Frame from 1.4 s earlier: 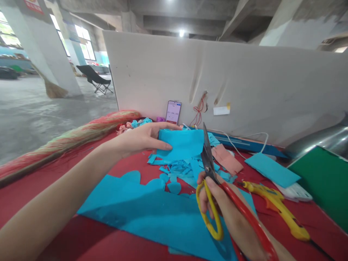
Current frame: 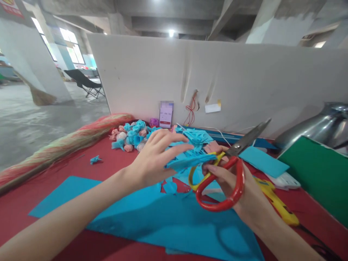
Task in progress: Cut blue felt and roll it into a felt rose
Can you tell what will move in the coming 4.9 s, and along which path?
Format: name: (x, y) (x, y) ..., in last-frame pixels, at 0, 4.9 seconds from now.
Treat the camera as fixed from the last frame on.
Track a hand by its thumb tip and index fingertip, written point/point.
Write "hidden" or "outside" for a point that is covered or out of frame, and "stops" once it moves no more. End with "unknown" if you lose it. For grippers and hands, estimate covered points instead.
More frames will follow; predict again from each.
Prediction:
small folded blue felt piece: (190, 161) (177, 150)
left hand: (180, 159)/(190, 152) (181, 143)/(168, 164)

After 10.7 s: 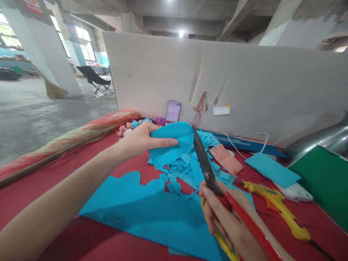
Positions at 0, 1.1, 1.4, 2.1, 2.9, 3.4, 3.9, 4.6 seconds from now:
red and yellow handled scissors: hidden hidden (209, 189) (223, 174) (264, 162) (268, 162) (272, 161) (226, 179)
small folded blue felt piece: (173, 143) (172, 154) (170, 154) (181, 153) (216, 200) (214, 180) (208, 166) (196, 153)
left hand: (178, 144)/(163, 149) (176, 157)/(157, 159) (176, 158)/(152, 157) (189, 154)/(167, 158) (219, 196)/(222, 193) (218, 178)/(204, 170) (211, 168)/(205, 184) (199, 152)/(195, 171)

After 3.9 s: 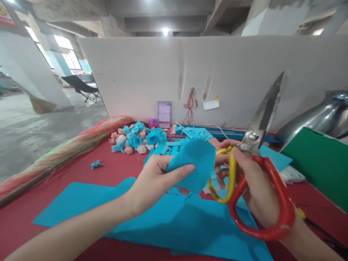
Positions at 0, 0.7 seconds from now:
red and yellow handled scissors: (252, 152) (211, 175)
small folded blue felt piece: (193, 165) (179, 154)
left hand: (196, 167)/(191, 184) (181, 152)/(179, 172)
right hand: (217, 149)/(212, 152) (197, 180)/(189, 176)

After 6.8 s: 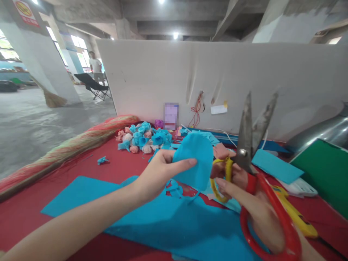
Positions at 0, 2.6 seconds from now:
small folded blue felt piece: (194, 161) (208, 174)
left hand: (199, 160)/(196, 174) (220, 189)/(216, 163)

